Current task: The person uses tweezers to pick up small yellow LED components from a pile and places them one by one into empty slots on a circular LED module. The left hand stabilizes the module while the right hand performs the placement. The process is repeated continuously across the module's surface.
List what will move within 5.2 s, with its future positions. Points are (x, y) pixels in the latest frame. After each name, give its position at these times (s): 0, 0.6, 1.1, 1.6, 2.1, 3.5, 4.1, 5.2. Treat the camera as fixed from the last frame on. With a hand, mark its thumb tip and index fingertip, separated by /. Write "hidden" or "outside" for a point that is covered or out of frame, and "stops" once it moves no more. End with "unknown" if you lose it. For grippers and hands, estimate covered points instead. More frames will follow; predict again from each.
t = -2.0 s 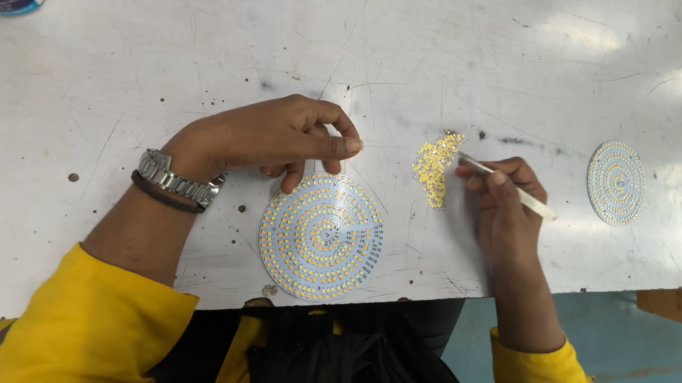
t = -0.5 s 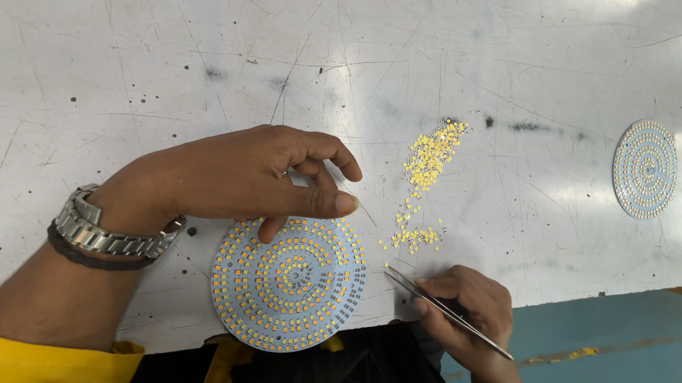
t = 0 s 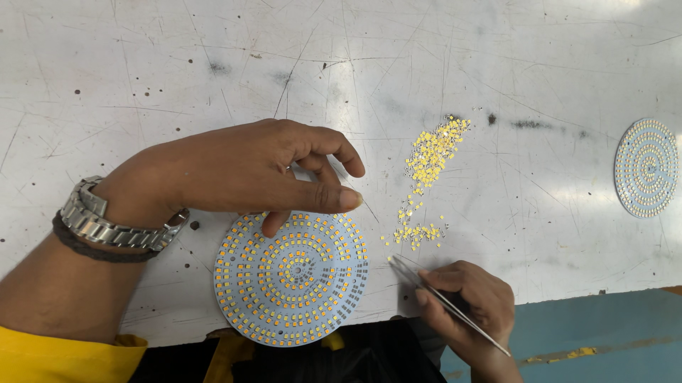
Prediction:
metal tweezers: (451, 306) (450, 304) (456, 296) (400, 352) (401, 349) (437, 297) (405, 329) (432, 287)
left hand: (359, 208)/(357, 178) (359, 207)/(354, 176) (361, 199)/(356, 170) (366, 195)/(357, 171) (367, 196)/(356, 169) (351, 203)/(351, 175) (360, 197)/(352, 173) (352, 203)/(353, 174)
right hand: (417, 287)/(432, 280) (420, 282)/(434, 278) (427, 275)/(437, 269) (380, 332)/(395, 329) (375, 325)/(391, 325) (411, 276)/(420, 267) (373, 308)/(387, 302) (406, 267)/(415, 256)

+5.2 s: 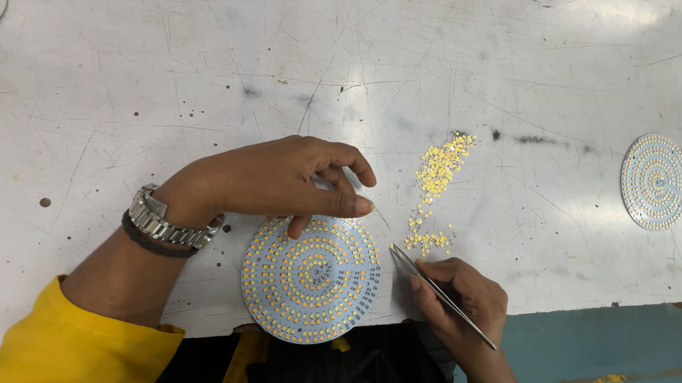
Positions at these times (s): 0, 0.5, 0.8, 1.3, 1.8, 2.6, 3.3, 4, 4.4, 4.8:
metal tweezers: (443, 297) (425, 314) (418, 311) (444, 308) (476, 324) (491, 274) (469, 324) (471, 319) (474, 317) (407, 320)
circular LED module: (311, 272) (311, 272) (311, 272) (311, 272) (311, 272) (324, 254) (301, 279) (303, 286) (314, 281) (331, 269)
left hand: (366, 211)/(366, 186) (374, 206)/(368, 184) (379, 207)/(371, 184) (378, 205)/(370, 183) (345, 175)/(345, 149) (220, 314)/(217, 248) (254, 343)/(215, 267) (231, 334)/(218, 274) (274, 352)/(231, 267) (309, 335)/(259, 252)
right hand: (417, 277)/(426, 267) (391, 302)/(402, 291) (382, 300)/(395, 290) (402, 294)/(410, 284) (465, 315)/(459, 309) (482, 267)/(468, 267) (437, 296)/(448, 291) (438, 294)/(451, 289) (443, 293)/(456, 289) (383, 304)/(392, 294)

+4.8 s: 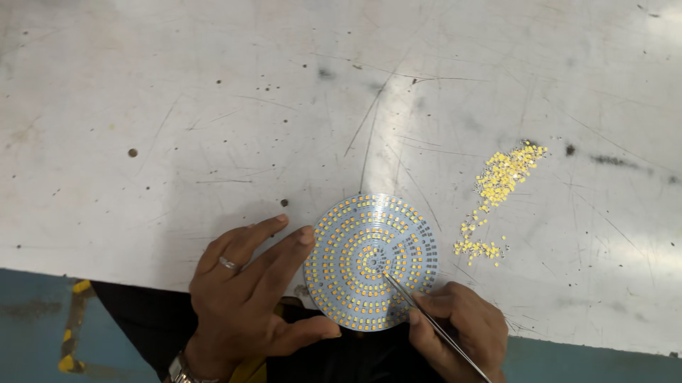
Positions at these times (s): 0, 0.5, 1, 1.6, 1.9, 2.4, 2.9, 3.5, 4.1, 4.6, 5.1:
metal tweezers: (437, 328) (429, 329) (491, 340) (502, 334) (473, 319) (454, 312) (495, 330) (502, 330) (497, 327) (495, 324) (471, 301)
left hand: (342, 322)/(304, 233) (350, 327)/(312, 236) (339, 323)/(300, 235) (325, 325)/(292, 237) (343, 322)/(305, 228) (349, 328)/(315, 228) (333, 315)/(296, 222) (339, 289)/(313, 192) (334, 282)/(310, 190) (336, 280)/(316, 189) (358, 277)/(333, 185)
right hand: (413, 307)/(425, 299) (405, 303)/(419, 303) (453, 308)/(464, 301) (477, 304)/(488, 302) (438, 303)/(447, 293) (416, 299)/(428, 286) (456, 303)/(468, 296) (472, 303)/(487, 303) (463, 306)/(478, 300) (462, 306)/(473, 294) (434, 291)/(444, 280)

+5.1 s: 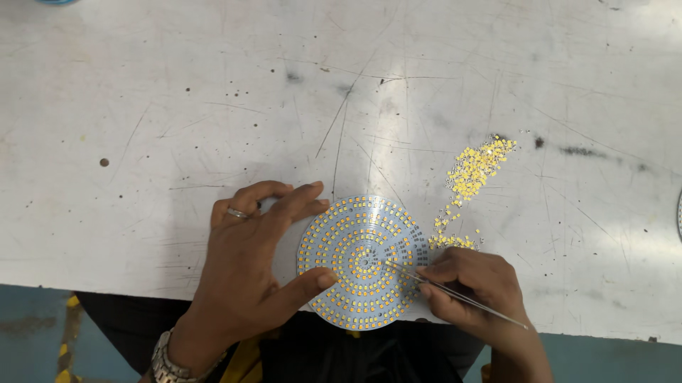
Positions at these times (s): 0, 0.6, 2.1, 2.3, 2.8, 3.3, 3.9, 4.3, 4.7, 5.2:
metal tweezers: (456, 295) (454, 277) (491, 285) (500, 307) (507, 278) (474, 318) (463, 320) (466, 322) (476, 327) (468, 303)
circular LED module: (362, 262) (364, 261) (349, 233) (341, 231) (344, 247) (358, 257) stops
left hand: (338, 275)/(312, 186) (349, 274)/(324, 183) (259, 218)/(251, 159) (275, 205)/(236, 140) (284, 260)/(244, 200) (296, 234)/(263, 162) (308, 242)/(277, 169) (312, 245)/(281, 172) (325, 246)/(291, 170) (343, 253)/(323, 171)
right hand: (420, 287)/(429, 276) (426, 283)/(424, 263) (477, 270)/(465, 271) (482, 290)/(473, 281) (491, 255)/(501, 249) (447, 291)/(457, 289) (434, 297)/(447, 290) (435, 302)/(448, 291) (441, 299)/(452, 292) (426, 287)/(438, 276)

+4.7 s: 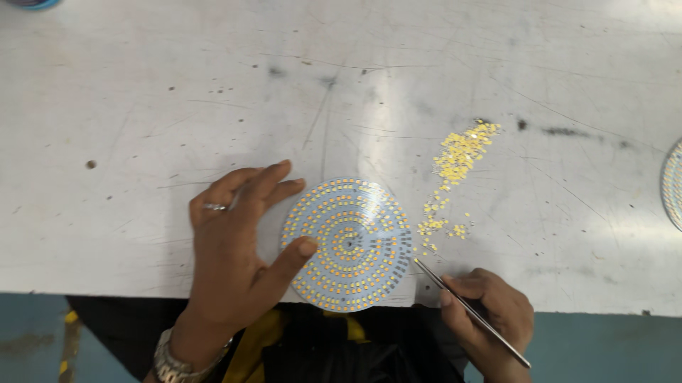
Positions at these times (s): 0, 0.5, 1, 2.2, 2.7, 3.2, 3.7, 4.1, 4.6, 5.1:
metal tweezers: (472, 313) (463, 290) (443, 275) (530, 293) (465, 302) (468, 326) (482, 303) (487, 309) (476, 310) (475, 308)
circular LED module: (346, 245) (346, 245) (346, 245) (346, 245) (320, 239) (329, 245) stops
left hand: (317, 240)/(279, 167) (334, 244)/(311, 165) (341, 247)/(314, 165) (308, 218)/(273, 147) (309, 207)/(279, 135) (281, 251)/(248, 186) (289, 264)/(247, 200) (290, 264)/(243, 203) (289, 267)/(241, 206) (295, 267)/(247, 205)
right hand: (437, 288)/(447, 281) (421, 276)/(432, 265) (406, 266)/(418, 256) (518, 282)/(502, 285) (451, 299)/(439, 289) (441, 305)/(451, 296) (449, 280)/(459, 272) (456, 283)/(465, 276) (446, 284)/(459, 279) (446, 285)/(458, 276)

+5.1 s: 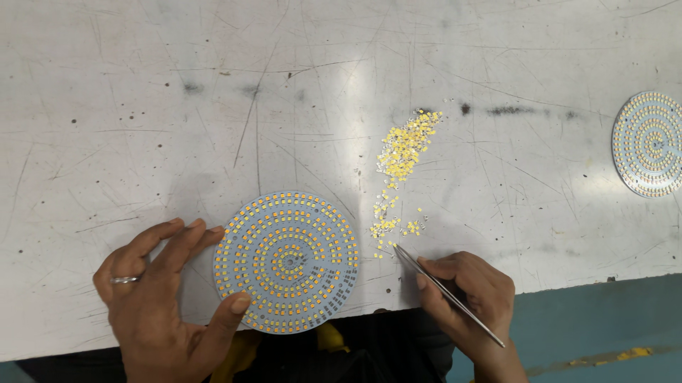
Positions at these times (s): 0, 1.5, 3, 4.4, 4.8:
metal tweezers: (450, 296) (401, 320) (431, 302) (438, 294) (430, 295)
circular LED module: (286, 262) (297, 253) (290, 258) (288, 257) (283, 258)
left hand: (253, 286)/(195, 228) (274, 277)/(225, 217) (261, 280)/(216, 227) (262, 278)/(215, 226) (254, 275)/(204, 225)
right hand: (420, 276)/(430, 266) (367, 301)/(378, 292) (399, 285)/(408, 271) (405, 279)/(415, 264) (398, 277)/(410, 266)

